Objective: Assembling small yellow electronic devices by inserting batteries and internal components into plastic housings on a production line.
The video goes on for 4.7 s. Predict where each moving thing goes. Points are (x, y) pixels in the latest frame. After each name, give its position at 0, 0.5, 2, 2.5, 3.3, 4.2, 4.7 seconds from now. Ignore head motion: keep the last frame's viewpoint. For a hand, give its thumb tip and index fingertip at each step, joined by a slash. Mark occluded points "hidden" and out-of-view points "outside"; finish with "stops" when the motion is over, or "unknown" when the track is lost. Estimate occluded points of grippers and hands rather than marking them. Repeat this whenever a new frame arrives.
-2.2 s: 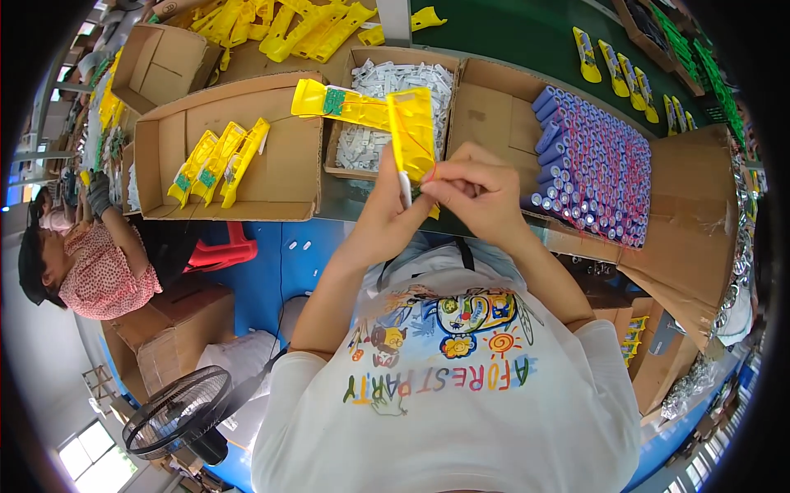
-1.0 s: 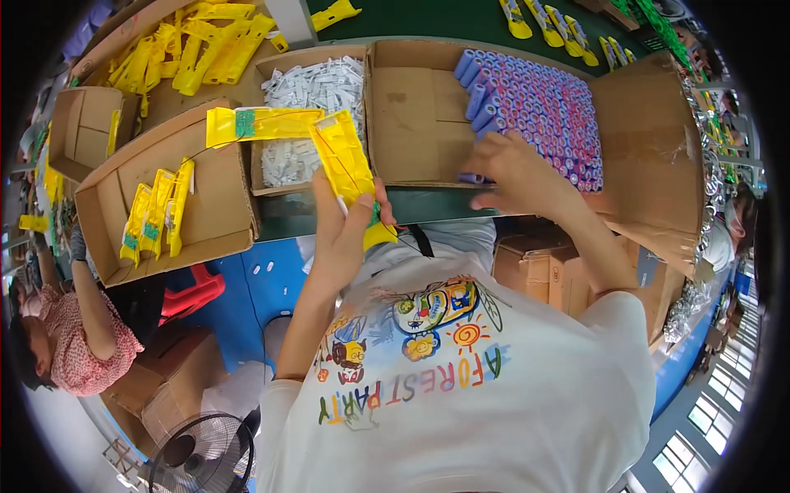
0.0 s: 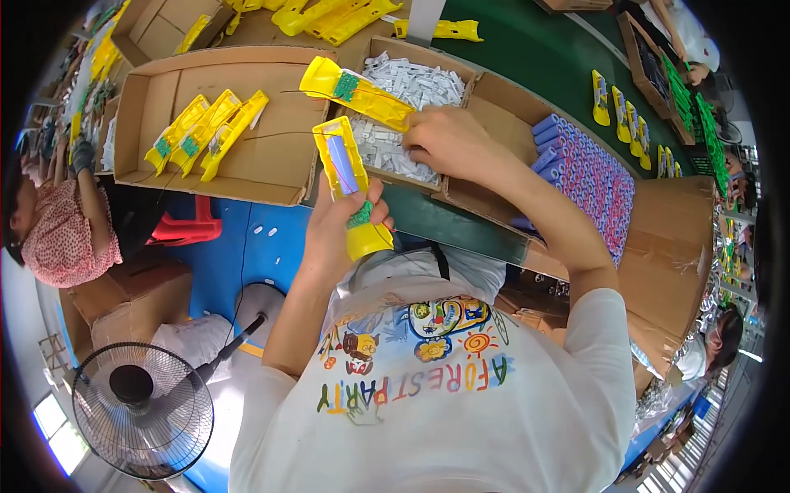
yellow plastic housing: (351, 187) (362, 191) (565, 121) (579, 111) (601, 95) stops
yellow plastic housing: (358, 94) (358, 94) (358, 94) (401, 84) (437, 159) (447, 154) (409, 175)
purple battery: (342, 165) (356, 168) (570, 103) (581, 97) (598, 87) stops
purple battery: hidden hidden hidden hidden hidden (449, 165) (412, 165)
left hand: (365, 198)/(356, 167) (369, 202)/(366, 168) (401, 143)/(408, 107) (439, 102)/(434, 83) (455, 182)/(454, 156) (454, 195)/(444, 150) (420, 194)/(407, 155)
right hand: (413, 151)/(401, 141) (416, 164)/(415, 159) (568, 67)/(557, 62) (554, 53)/(553, 32) (543, 159)/(543, 146) (459, 181)/(459, 163) (414, 156)/(428, 155)

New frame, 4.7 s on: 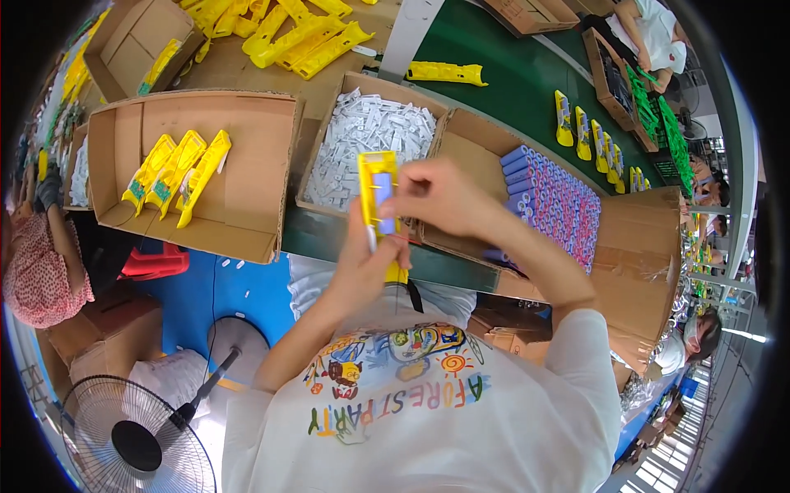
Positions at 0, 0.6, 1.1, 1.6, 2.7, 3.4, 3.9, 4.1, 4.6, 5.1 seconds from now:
yellow plastic housing: (383, 212) (376, 201) (379, 196) (388, 195) (562, 116) stops
yellow plastic housing: (175, 171) (175, 171) (175, 171) (175, 171) (177, 173) (285, 197) (401, 228) (387, 221) (382, 212) (388, 222)
purple battery: (385, 202) (371, 183) (372, 180) (385, 179) hidden (574, 124) stops
small white plastic piece: hidden hidden (401, 133) (375, 155) hidden hidden hidden hidden hidden hidden
left hand: (398, 236)/(383, 197) (391, 222)/(376, 197) (380, 208)/(372, 182) (390, 201)/(383, 186) (209, 201)/(187, 179) (245, 187)/(212, 159) (413, 257)/(399, 218) (400, 251)/(401, 204) (365, 211)/(388, 183) (388, 251)/(399, 199)
right hand: (390, 198)/(404, 196) (425, 120)/(424, 112) (403, 139)/(403, 127) (395, 156)/(395, 153) (484, 82)/(477, 60) (445, 88)/(432, 75) (389, 150)/(396, 170) (423, 175)/(416, 168) (399, 253)/(396, 237) (425, 220)/(426, 210)

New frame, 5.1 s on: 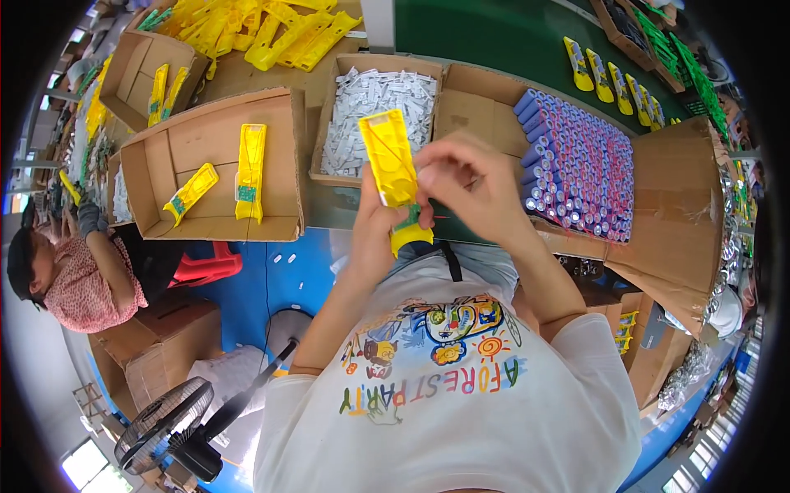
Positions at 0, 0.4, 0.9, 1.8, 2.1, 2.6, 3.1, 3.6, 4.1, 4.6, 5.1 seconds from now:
yellow plastic housing: (395, 181) (406, 175) (448, 198) (375, 202) (390, 201) (457, 162) (586, 64) stops
yellow plastic housing: (251, 171) (251, 171) (251, 171) (251, 171) (251, 171) (251, 171) (221, 190) (438, 159) (445, 172) (442, 195) (356, 193)
purple battery: hidden hidden (456, 172) (372, 179) (393, 179) (455, 139) (581, 57) stops
purple battery: hidden hidden hidden hidden hidden hidden hidden hidden hidden (450, 164) (358, 171)
small white plastic piece: hidden hidden hidden (393, 123) (386, 146) hidden hidden hidden hidden hidden hidden
left hand: (396, 209)/(400, 157) (420, 194)/(414, 164) (458, 212)/(458, 177) (383, 209)/(382, 177) (395, 198)/(396, 182) (331, 197)/(330, 169) (225, 191)/(228, 173) (446, 183)/(437, 137) (444, 199)/(443, 164) (451, 204)/(444, 159) (365, 205)/(358, 162)
right hand: (429, 172)/(429, 164) (484, 175)/(493, 164) (475, 219)/(457, 202) (403, 130)/(395, 124) (397, 157)/(395, 134) (459, 82)/(452, 72) (565, 23)/(561, 14) (465, 176)/(458, 172) (538, 150)/(540, 138) (471, 220)/(444, 202) (415, 106)/(400, 101)

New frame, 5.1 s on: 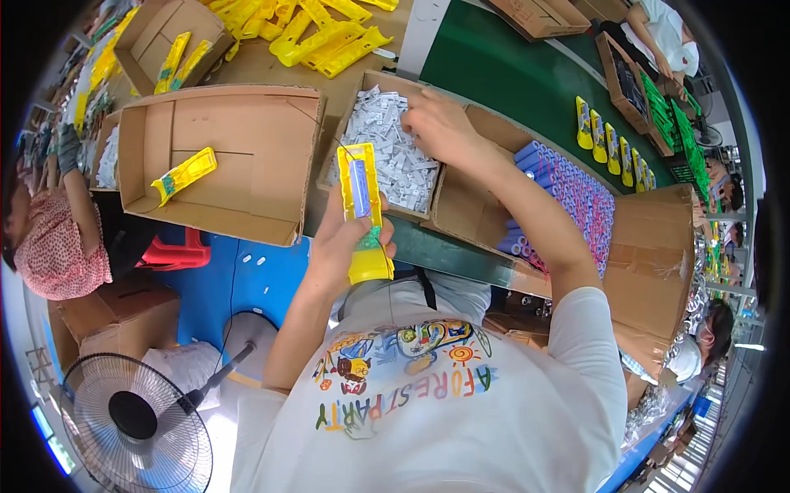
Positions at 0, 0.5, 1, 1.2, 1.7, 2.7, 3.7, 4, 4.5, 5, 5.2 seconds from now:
yellow plastic housing: (364, 212) (377, 217) (384, 223) (390, 221) (389, 212) hidden (588, 127) stops
yellow plastic housing: (185, 174) (185, 174) (185, 174) (185, 174) (185, 174) (246, 171) (432, 196) (441, 213) (427, 209) (365, 208) (371, 212)
purple battery: (359, 189) (375, 192) (387, 198) (392, 196) (393, 192) hidden (589, 121) stops
purple battery: hidden hidden hidden hidden hidden hidden (503, 185) (507, 142) (435, 198) (357, 187) (365, 191)
small white plastic piece: hidden hidden (414, 123) (411, 126) (383, 163) hidden hidden hidden hidden hidden hidden
left hand: (368, 225)/(367, 180) (370, 221)/(378, 185) (384, 220)/(388, 193) (387, 216)/(392, 191) (394, 214)/(383, 182) (220, 166)/(254, 147) (437, 219)/(441, 195) (447, 231)/(451, 206) (437, 230)/(432, 196) (379, 213)/(368, 189) (385, 221)/(375, 196)
right hand: (423, 136)/(410, 128) (410, 134)/(413, 132) (418, 139)/(414, 128) (409, 143)/(405, 126) (400, 167)/(411, 157) (553, 86)/(550, 73) (502, 197)/(498, 183) (513, 155)/(510, 140) (431, 208)/(449, 210) (409, 150)/(401, 142) (413, 150)/(402, 139)

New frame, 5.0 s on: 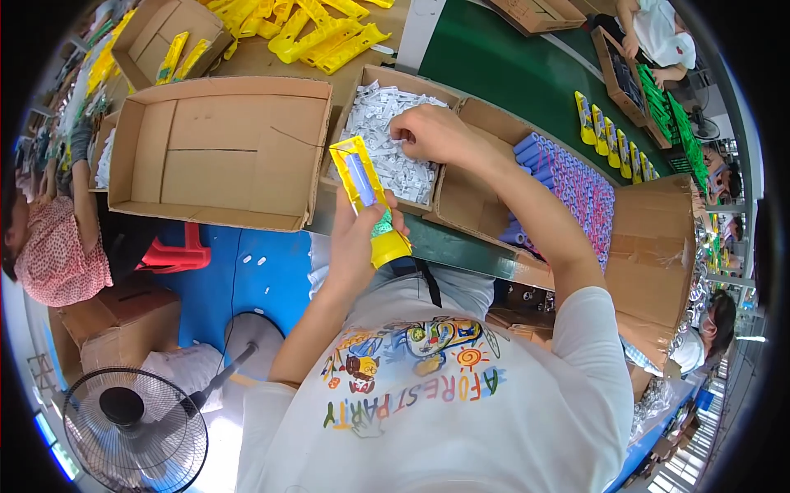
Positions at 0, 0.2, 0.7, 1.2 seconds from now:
yellow plastic housing: (369, 201) (374, 206) (381, 193) (399, 206)
purple battery: (360, 180) (368, 184) (371, 171) (401, 187)
small white plastic piece: hidden (399, 141) (407, 168) (396, 154)
left hand: (383, 206)/(371, 182) (389, 214)/(378, 189) (393, 197)/(380, 165) (404, 200)/(406, 183)
right hand: (411, 144)/(403, 136) (415, 143)/(405, 133) (411, 175)/(414, 159) (406, 158)/(427, 166)

